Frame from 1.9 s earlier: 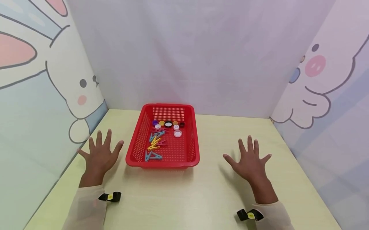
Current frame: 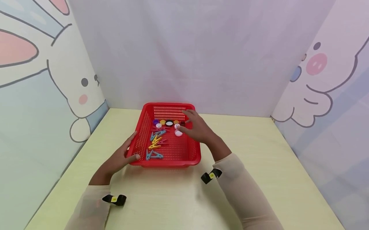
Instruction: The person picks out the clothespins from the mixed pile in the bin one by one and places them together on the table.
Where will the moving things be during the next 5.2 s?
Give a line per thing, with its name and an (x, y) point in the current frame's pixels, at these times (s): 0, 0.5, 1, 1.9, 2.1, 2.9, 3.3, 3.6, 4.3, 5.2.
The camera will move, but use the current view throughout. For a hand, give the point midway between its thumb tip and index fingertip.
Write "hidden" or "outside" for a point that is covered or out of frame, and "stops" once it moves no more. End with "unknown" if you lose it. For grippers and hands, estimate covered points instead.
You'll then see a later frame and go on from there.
right hand: (179, 120) (172, 125) (165, 136) (163, 146) (164, 148) (165, 150) (166, 147) (166, 147) (165, 151) (164, 144)

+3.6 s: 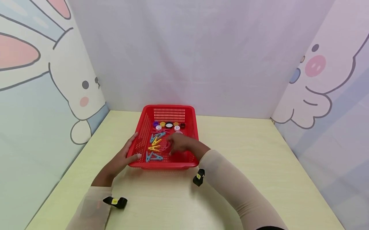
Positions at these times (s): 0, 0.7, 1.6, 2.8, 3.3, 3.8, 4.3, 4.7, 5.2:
red clothespin: (167, 146) (168, 146) (169, 141) (192, 132) (208, 129) (208, 133) (206, 137) (204, 140) (203, 141)
right hand: (166, 149) (165, 152) (164, 146) (189, 134) (206, 130) (206, 134) (204, 138) (202, 141) (202, 142)

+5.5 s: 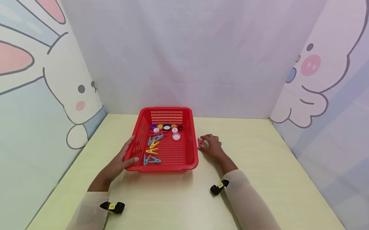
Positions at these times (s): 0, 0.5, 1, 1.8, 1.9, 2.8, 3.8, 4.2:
right hand: (200, 144) (200, 144) (200, 144) (202, 136) (203, 134) (190, 119) (164, 121) (158, 123)

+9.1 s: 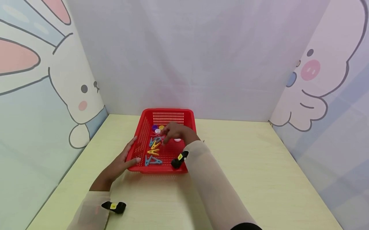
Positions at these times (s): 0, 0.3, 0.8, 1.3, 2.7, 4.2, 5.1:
red clothespin: (162, 137) (162, 136) (161, 132) (168, 130) (204, 134) (210, 144) (208, 145)
right hand: (160, 141) (159, 139) (160, 134) (166, 132) (201, 135) (208, 145) (207, 147)

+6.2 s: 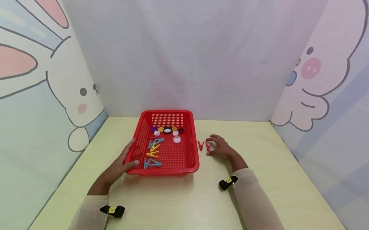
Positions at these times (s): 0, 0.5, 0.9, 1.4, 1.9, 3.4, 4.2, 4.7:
right hand: (207, 148) (208, 145) (209, 143) (208, 137) (206, 127) (168, 111) (146, 123) (149, 129)

